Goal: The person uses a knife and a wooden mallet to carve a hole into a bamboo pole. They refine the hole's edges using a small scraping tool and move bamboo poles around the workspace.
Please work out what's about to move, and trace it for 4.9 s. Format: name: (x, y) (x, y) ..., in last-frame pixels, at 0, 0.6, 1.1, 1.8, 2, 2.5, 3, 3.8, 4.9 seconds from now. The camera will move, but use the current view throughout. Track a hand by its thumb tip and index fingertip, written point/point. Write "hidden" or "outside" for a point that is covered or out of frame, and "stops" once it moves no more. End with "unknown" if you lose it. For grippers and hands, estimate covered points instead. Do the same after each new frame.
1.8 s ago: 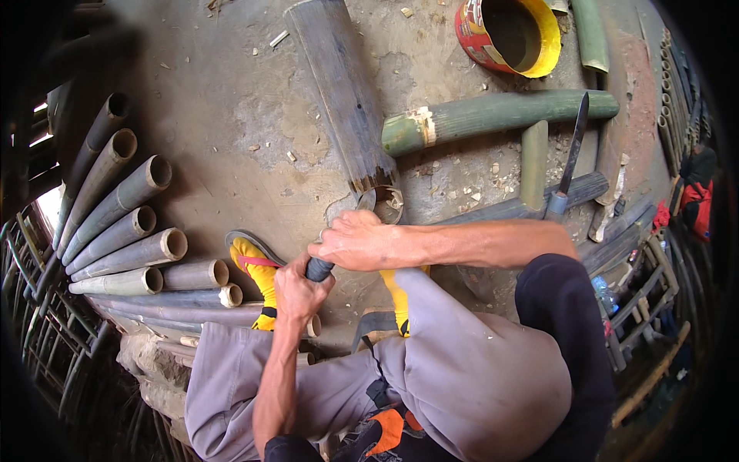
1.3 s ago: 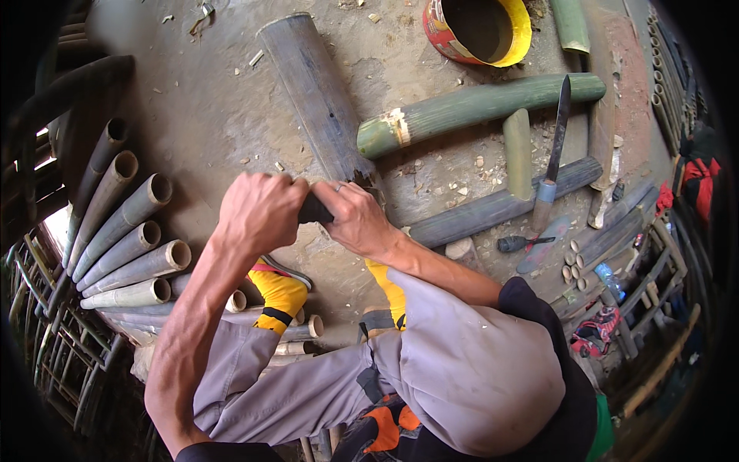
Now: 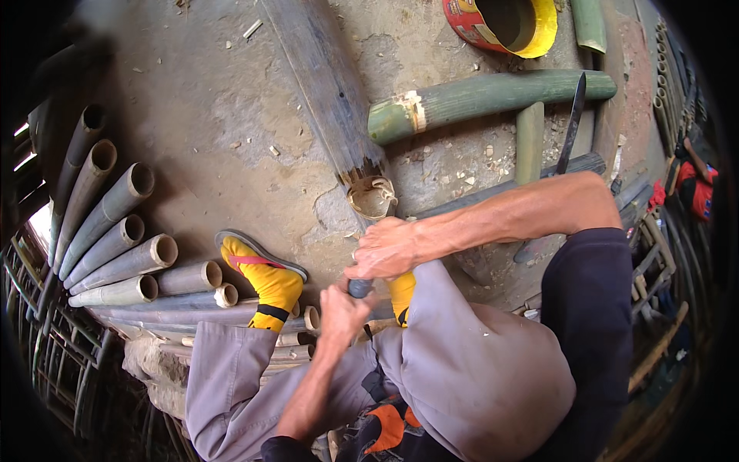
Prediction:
curved carving knife with black wrapped handle: (364, 263) (305, 216) (327, 252) (541, 89) (448, 216) (441, 204) (405, 239) (417, 186) (307, 241)
left hand: (373, 290)/(361, 278) (280, 237)/(277, 217) (320, 282)/(310, 272) (447, 254)/(445, 205) (437, 218)/(455, 201) (428, 199)/(439, 190) (401, 228)/(410, 239) (406, 180)/(425, 173) (276, 257)/(275, 233)
right hand: (377, 268)/(364, 263) (320, 220)/(303, 204) (359, 256)/(341, 231) (524, 142)/(536, 115) (480, 233)/(470, 204) (482, 198)/(457, 182) (427, 263)/(427, 239) (453, 187)/(441, 172) (312, 253)/(300, 231)

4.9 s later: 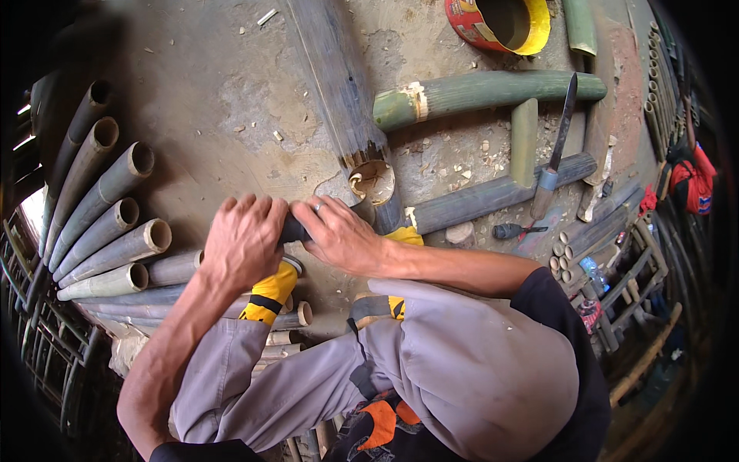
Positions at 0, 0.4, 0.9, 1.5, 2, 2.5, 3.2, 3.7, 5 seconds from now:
curved carving knife with black wrapped handle: (305, 225) (325, 253) (374, 250) (312, 185) (309, 228) (372, 245) (326, 159) (416, 173) (412, 181)
left hand: (272, 242)/(273, 216) (324, 276)/(314, 251) (388, 271)/(371, 260) (276, 195)/(280, 178) (292, 250)/(286, 233) (389, 269)/(371, 261) (289, 173)/(291, 161) (431, 277)/(401, 221) (391, 169)/(413, 167)
right hand: (309, 239)/(299, 214) (338, 253)/(318, 246) (381, 256)/(372, 257) (324, 186)/(308, 164) (323, 239)/(309, 215) (381, 253)/(377, 249) (330, 168)/(333, 148) (408, 242)/(411, 194) (455, 188)/(451, 169)

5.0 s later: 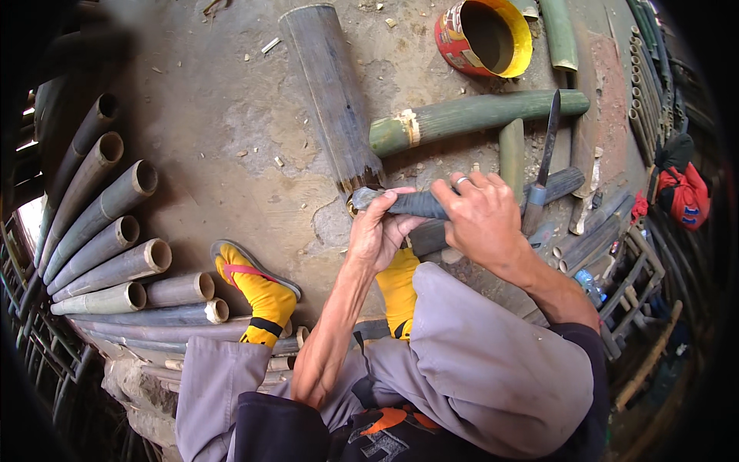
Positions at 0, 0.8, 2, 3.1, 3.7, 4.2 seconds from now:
curved carving knife with black wrapped handle: (410, 203) (427, 229) (411, 200) (324, 266) (378, 276) (314, 242)
left hand: (390, 192)/(410, 190) (413, 220)/(424, 221) (408, 195)/(415, 186) (309, 294)/(299, 267) (387, 298)/(370, 291) (290, 263)/(286, 254)
right hand: (450, 209)/(447, 191) (466, 239)/(439, 219) (442, 202)/(431, 181) (335, 274)/(317, 253) (379, 278)/(376, 274) (316, 242)/(308, 234)

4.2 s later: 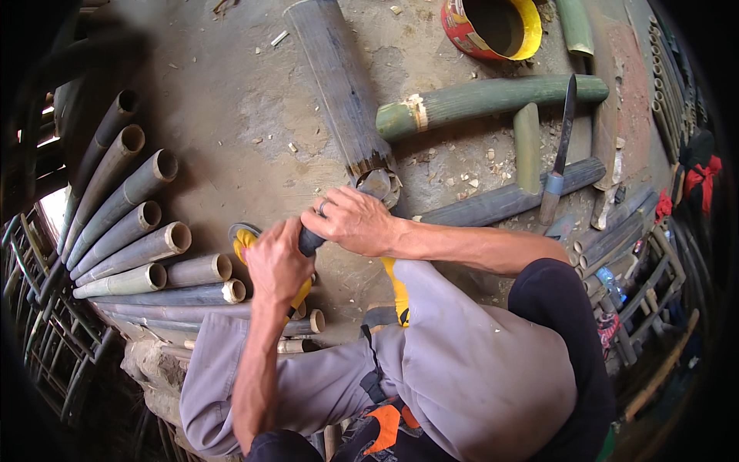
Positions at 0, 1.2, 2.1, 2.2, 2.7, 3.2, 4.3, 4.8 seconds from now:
curved carving knife with black wrapped handle: (326, 225) (437, 214) (420, 212) (419, 188) (407, 171) (434, 207) (362, 173) (318, 192)
left hand: (302, 245)/(298, 235) (424, 200)/(441, 197) (415, 197)/(428, 203) (408, 180)/(428, 175) (386, 170)/(406, 154) (454, 249)/(445, 212) (322, 163)/(323, 154) (291, 202)/(292, 188)
right hand: (328, 225)/(319, 217) (475, 218)/(436, 195) (443, 230)/(439, 198) (448, 188)/(438, 165) (412, 164)/(414, 152) (445, 236)/(440, 217) (350, 185)/(349, 146) (331, 202)/(310, 179)

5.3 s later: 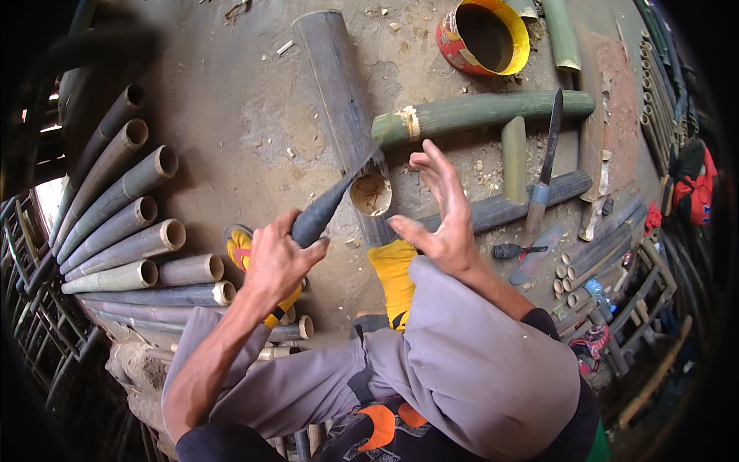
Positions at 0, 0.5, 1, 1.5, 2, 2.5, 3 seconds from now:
curved carving knife with black wrapped handle: (329, 202) (432, 205) (392, 240) (335, 230) (317, 240) (404, 241) (478, 146)
left hand: (323, 241)/(303, 226) (414, 190)/(437, 181) (389, 223)/(397, 234) (311, 266)/(307, 234) (297, 260)/(298, 244) (407, 271)/(391, 247) (322, 238)/(320, 204)
right hand: (396, 213)/(413, 155) (453, 196)/(423, 188) (400, 268)/(394, 237) (339, 261)/(315, 214) (329, 250)/(314, 232) (410, 263)/(378, 239) (459, 166)/(476, 152)

